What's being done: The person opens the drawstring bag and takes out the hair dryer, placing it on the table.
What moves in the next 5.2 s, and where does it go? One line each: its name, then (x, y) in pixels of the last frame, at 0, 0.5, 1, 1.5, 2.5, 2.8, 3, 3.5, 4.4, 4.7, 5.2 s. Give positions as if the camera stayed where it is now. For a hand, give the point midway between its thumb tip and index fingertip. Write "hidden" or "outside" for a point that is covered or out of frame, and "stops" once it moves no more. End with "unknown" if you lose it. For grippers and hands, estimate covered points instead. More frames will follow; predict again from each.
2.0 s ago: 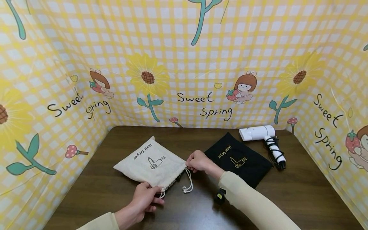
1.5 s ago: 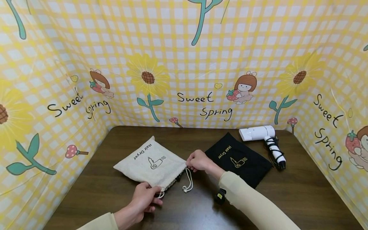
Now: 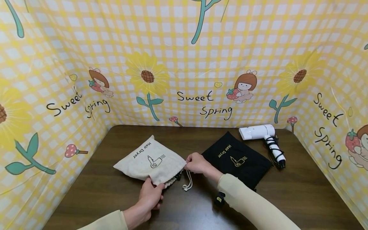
left hand: (156, 182) (158, 182) (151, 179) (150, 186) (149, 187) (151, 186) (150, 187) (146, 192) (147, 193) (149, 194) (156, 194)
right hand: (179, 167) (176, 166) (179, 165) (181, 163) (181, 161) (179, 158) (179, 162) (180, 160) (183, 160) stops

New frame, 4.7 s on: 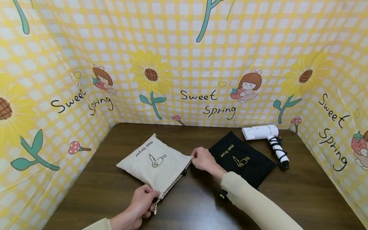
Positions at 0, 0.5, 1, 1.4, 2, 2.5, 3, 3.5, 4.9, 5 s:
beige drawstring hair dryer bag: (154, 164) (157, 165) (159, 165) (161, 166) (164, 167) (161, 166) (161, 167) (158, 170) stops
left hand: (151, 192) (158, 192) (165, 193) (172, 192) (157, 162) (136, 154) (134, 157) (130, 162) (130, 158) (131, 158)
right hand: (186, 158) (188, 160) (191, 168) (191, 169) (190, 167) (189, 166) (188, 166) stops

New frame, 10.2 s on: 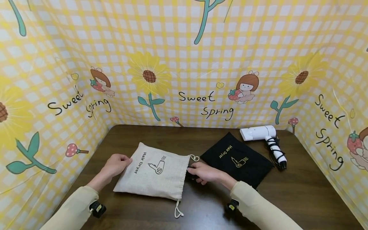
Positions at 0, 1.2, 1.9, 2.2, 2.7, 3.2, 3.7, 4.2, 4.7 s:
right hand: (184, 170) (187, 172) (189, 172) (191, 172) (193, 174) (193, 174) (195, 175) stops

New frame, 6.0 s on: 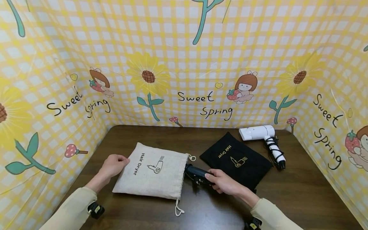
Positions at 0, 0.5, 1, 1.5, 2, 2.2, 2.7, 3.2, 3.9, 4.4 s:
right hand: (199, 176) (200, 176) (201, 176) (201, 177) (202, 177) (202, 176) (203, 176) (204, 176) stops

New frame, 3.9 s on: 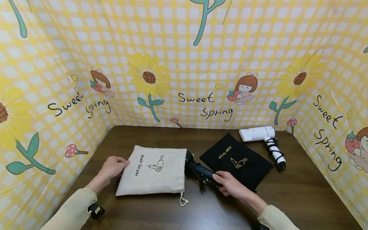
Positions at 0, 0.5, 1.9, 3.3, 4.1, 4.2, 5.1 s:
dark teal hair dryer: (197, 168) (198, 166) (198, 164) (199, 162) stops
right hand: (206, 176) (207, 176) (211, 176) (213, 175) (214, 174) stops

